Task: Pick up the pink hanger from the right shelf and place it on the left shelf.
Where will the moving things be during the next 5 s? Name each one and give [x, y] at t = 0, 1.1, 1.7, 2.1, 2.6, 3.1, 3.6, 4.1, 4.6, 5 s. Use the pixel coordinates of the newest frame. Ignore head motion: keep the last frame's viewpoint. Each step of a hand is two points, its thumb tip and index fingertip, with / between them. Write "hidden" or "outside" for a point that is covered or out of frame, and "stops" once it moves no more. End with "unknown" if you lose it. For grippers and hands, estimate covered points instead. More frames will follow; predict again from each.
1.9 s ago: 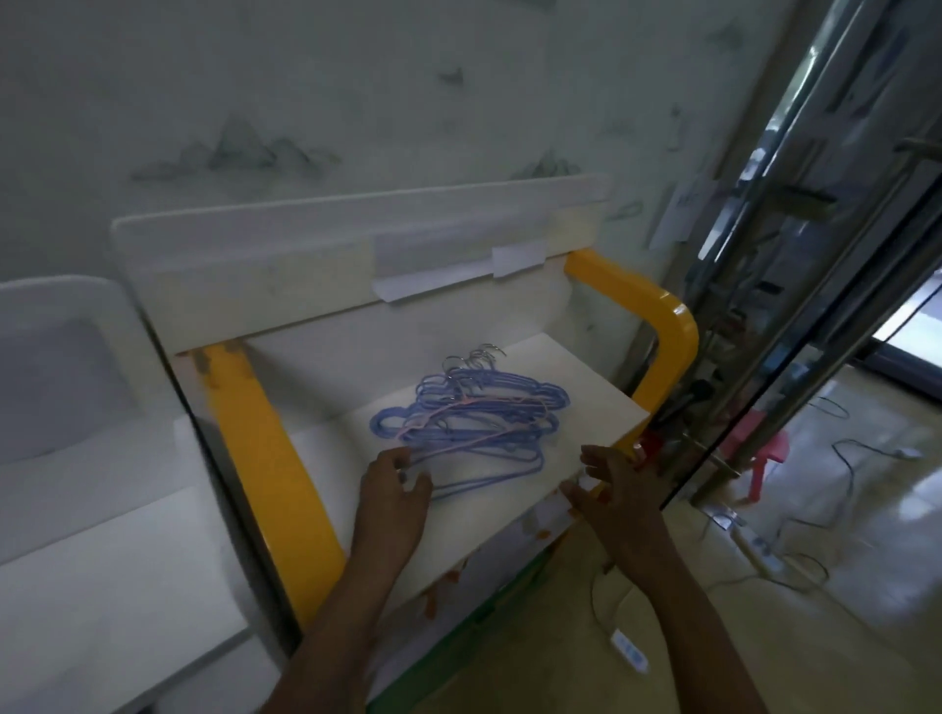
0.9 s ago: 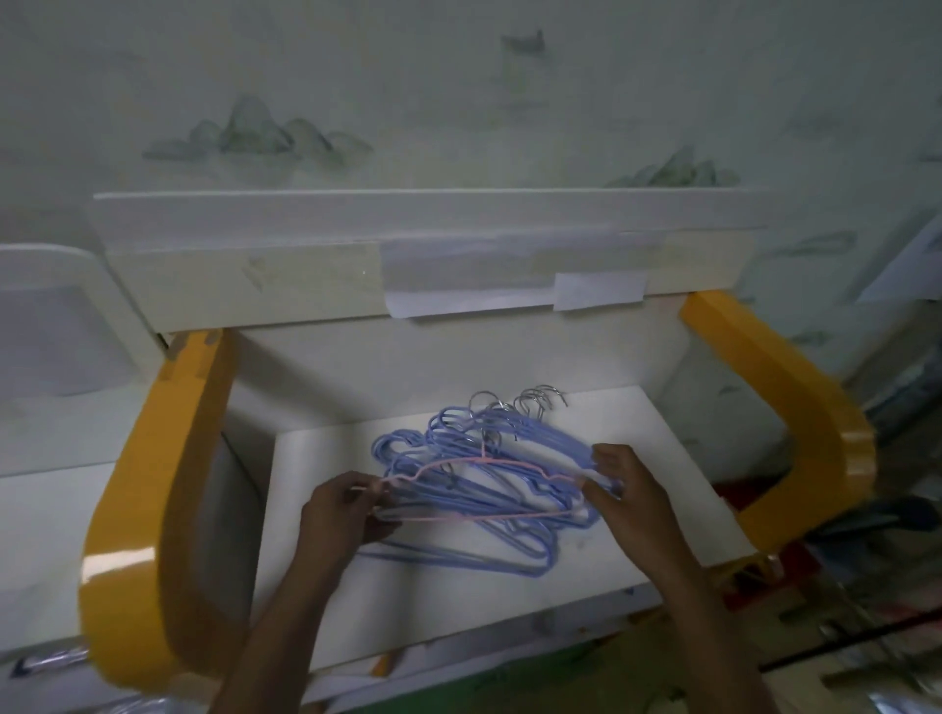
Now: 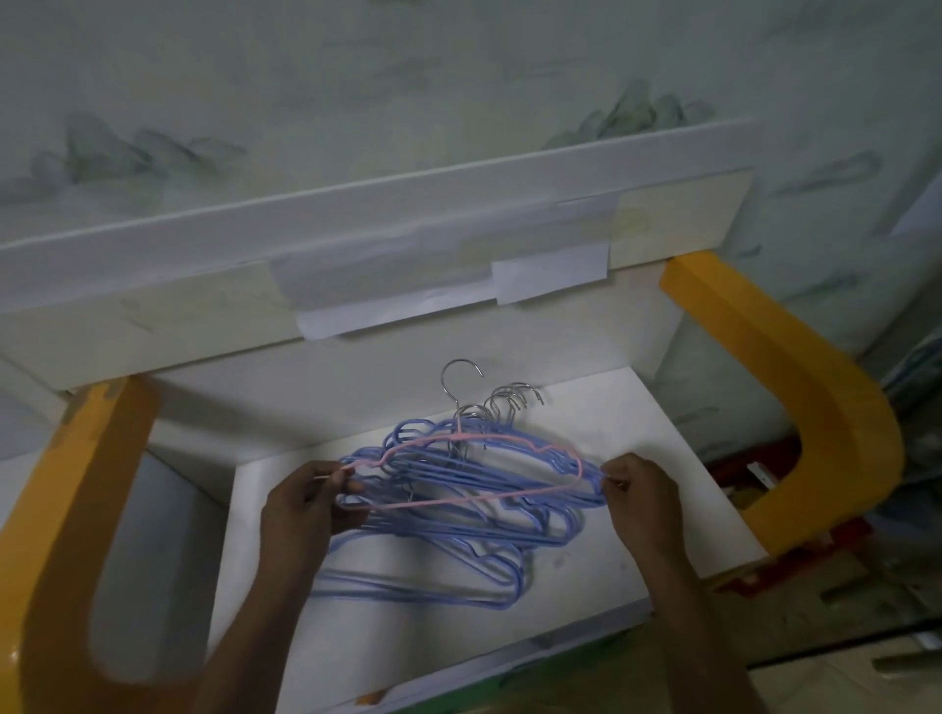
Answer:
pink hanger: [464, 471] [413, 475] outside outside hidden outside outside outside outside outside
blue hanger: [497, 464] [484, 449] [214, 576] outside outside outside outside outside outside outside
left hand: [337, 474]/[354, 476] [253, 490]/[273, 488] outside unknown
right hand: [608, 488]/[603, 479] [612, 469]/[598, 454] [336, 693]/[383, 577] outside outside outside outside [36, 607]/[45, 589] outside outside

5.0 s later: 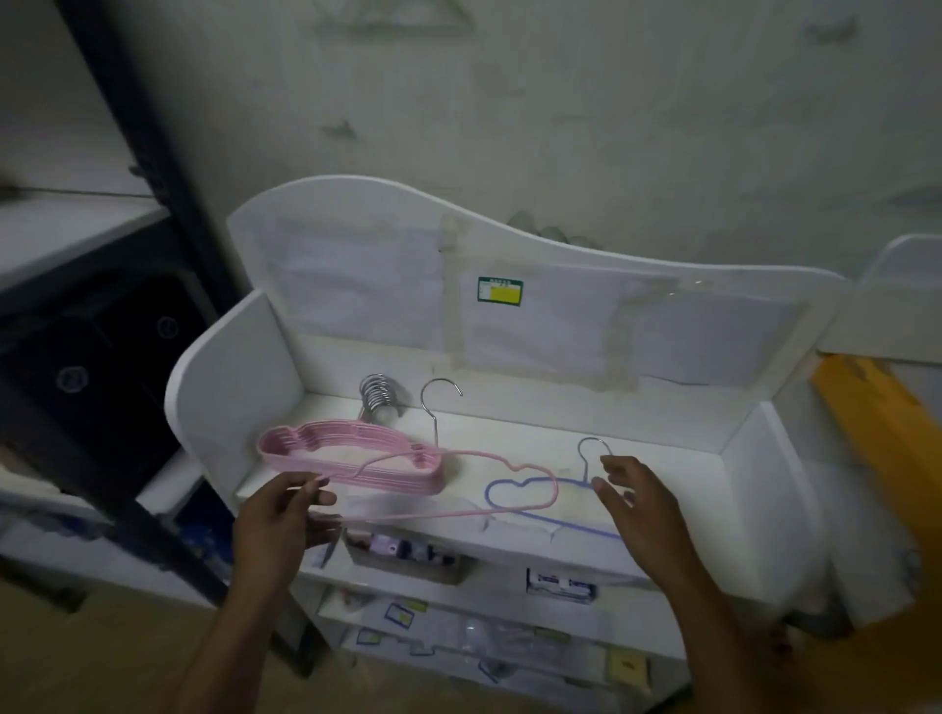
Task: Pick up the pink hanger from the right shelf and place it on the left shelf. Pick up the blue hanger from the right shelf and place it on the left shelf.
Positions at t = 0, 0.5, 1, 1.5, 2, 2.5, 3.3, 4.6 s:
pink hanger: [437, 484] [368, 455] [356, 445] [366, 450] [367, 453] [368, 445] [368, 445] hidden
left hand: [311, 484]/[327, 482] [244, 443]/[258, 445] [244, 428]/[257, 425] [269, 438]/[286, 424] [268, 437]/[285, 426] [338, 420]/[346, 406] [739, 708]/[756, 661] outside
right hand: [598, 483]/[601, 464] [517, 454]/[521, 442] [463, 447]/[469, 438] [429, 452]/[431, 445] [435, 448]/[435, 440] [508, 474]/[523, 454] outside outside

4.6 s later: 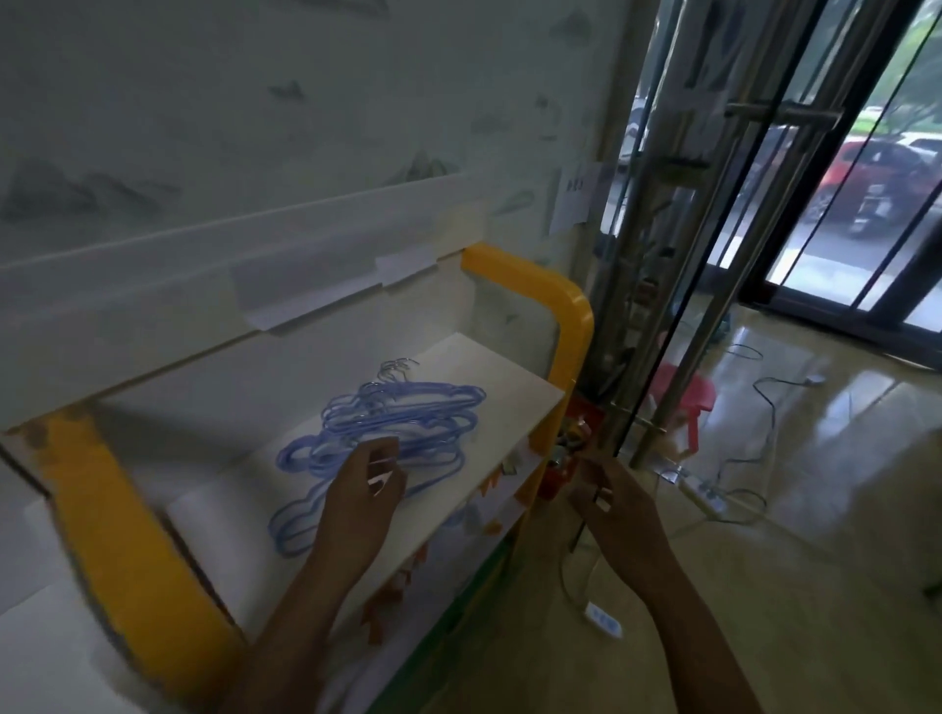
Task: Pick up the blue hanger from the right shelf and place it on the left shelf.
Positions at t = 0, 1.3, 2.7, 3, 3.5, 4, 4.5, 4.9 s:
blue hanger: hidden [374, 401] [391, 392] [391, 382] [401, 374] [434, 390] [387, 507] outside
blue hanger: [405, 405] [405, 405] [405, 413] [408, 410] [414, 381] [443, 394] [388, 481] [240, 668]
left hand: [397, 471]/[399, 448] [341, 409]/[328, 400] [315, 425]/[319, 427] [311, 411]/[317, 412] [320, 403]/[324, 404] [361, 454]/[369, 448] [314, 697]/[300, 691] outside
right hand: [569, 485]/[575, 458] [477, 368]/[474, 353] [473, 388]/[473, 388] [471, 386]/[474, 383] [480, 358]/[479, 358] [510, 355]/[504, 354] [462, 391]/[455, 395] [359, 505]/[356, 509]

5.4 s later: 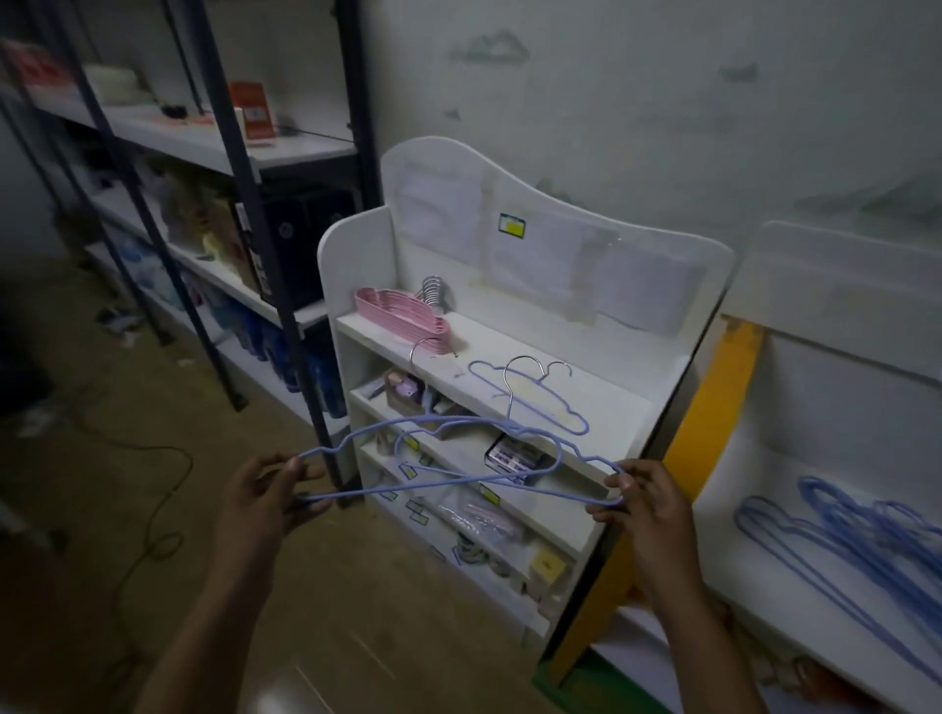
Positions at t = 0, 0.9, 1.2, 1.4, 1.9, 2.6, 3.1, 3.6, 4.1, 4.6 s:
blue hanger: [427, 453] [461, 361] [478, 356] [489, 354] [501, 362] [524, 388] [536, 407] [537, 412] stops
blue hanger: [506, 459] [533, 354] [538, 353] [543, 354] [526, 374] [522, 373] hidden hidden hidden hidden
left hand: [295, 460]/[305, 458] [373, 342]/[381, 341] [397, 329]/[404, 332] [414, 320]/[420, 323] [434, 314]/[438, 317] [459, 333]/[462, 336] [480, 352]/[480, 354] [475, 365]/[485, 362] stops
right hand: [624, 477]/[616, 473] [607, 374]/[604, 369] [608, 375]/[606, 370] [614, 382]/[610, 378] [591, 414]/[585, 408] [607, 414]/[599, 413] [602, 414]/[601, 413] [582, 423]/[584, 419] [587, 422]/[583, 416] [581, 422]/[577, 414]

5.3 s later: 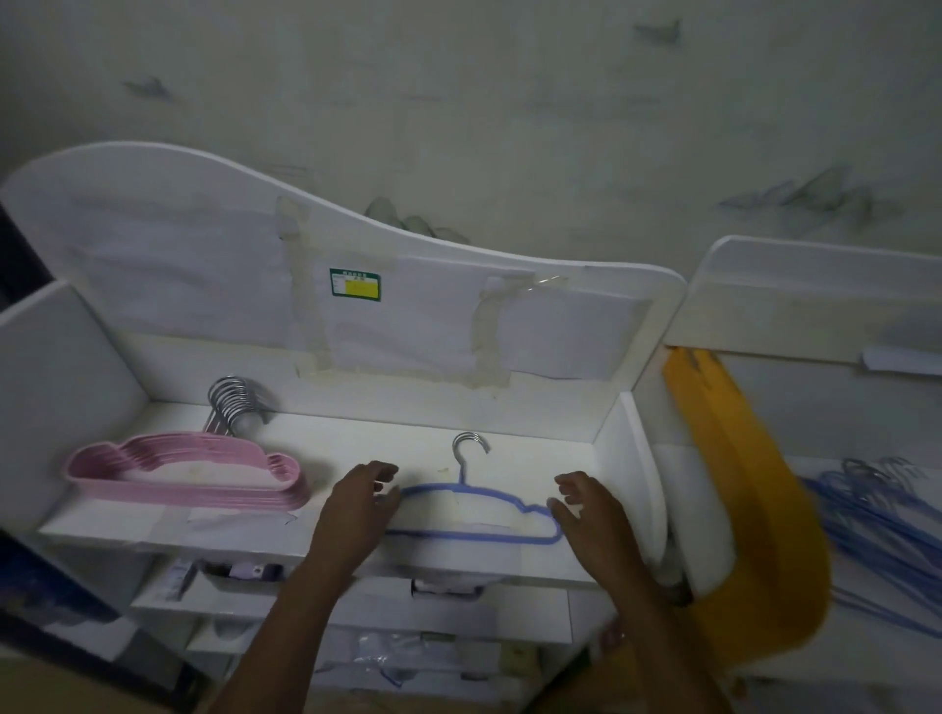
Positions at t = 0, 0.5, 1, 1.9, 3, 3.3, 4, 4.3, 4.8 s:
blue hanger: hidden hidden hidden [843, 530] [843, 530] [880, 533] [859, 519] [867, 518] [896, 524]
blue hanger: hidden hidden [923, 527] [923, 527] [923, 527] [923, 527] [914, 534] outside outside
left hand: [397, 490]/[395, 472] [551, 609]/[541, 557] outside/[885, 697] [892, 530]/[882, 508] [845, 492]/[843, 486] [888, 500]/[900, 497] [847, 527]/[852, 519] [864, 536]/[872, 525] [889, 540]/[906, 531]
right hand: [550, 501]/[556, 484] [762, 636]/[772, 587] outside outside outside outside outside outside outside

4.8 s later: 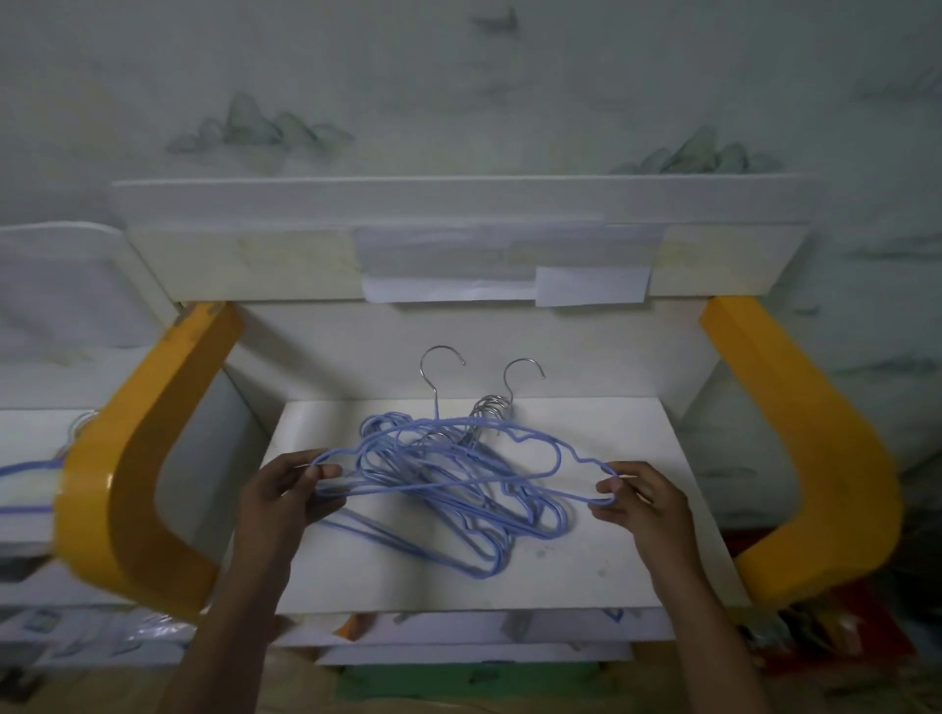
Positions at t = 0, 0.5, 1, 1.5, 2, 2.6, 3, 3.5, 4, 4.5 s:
blue hanger: [439, 455] [291, 472] outside outside outside outside outside [43, 479] [89, 485] [105, 489]
blue hanger: [500, 459] [347, 477] [26, 654] outside outside outside outside outside hidden hidden
left hand: [313, 470]/[328, 459] [81, 545]/[101, 522] outside outside outside outside outside outside outside outside
right hand: [614, 484]/[605, 476] [482, 477]/[473, 467] [210, 632]/[192, 626] outside outside [43, 462]/[31, 456] [104, 481]/[98, 474] [134, 473]/[131, 470] [125, 473]/[124, 467] [121, 484]/[127, 480]

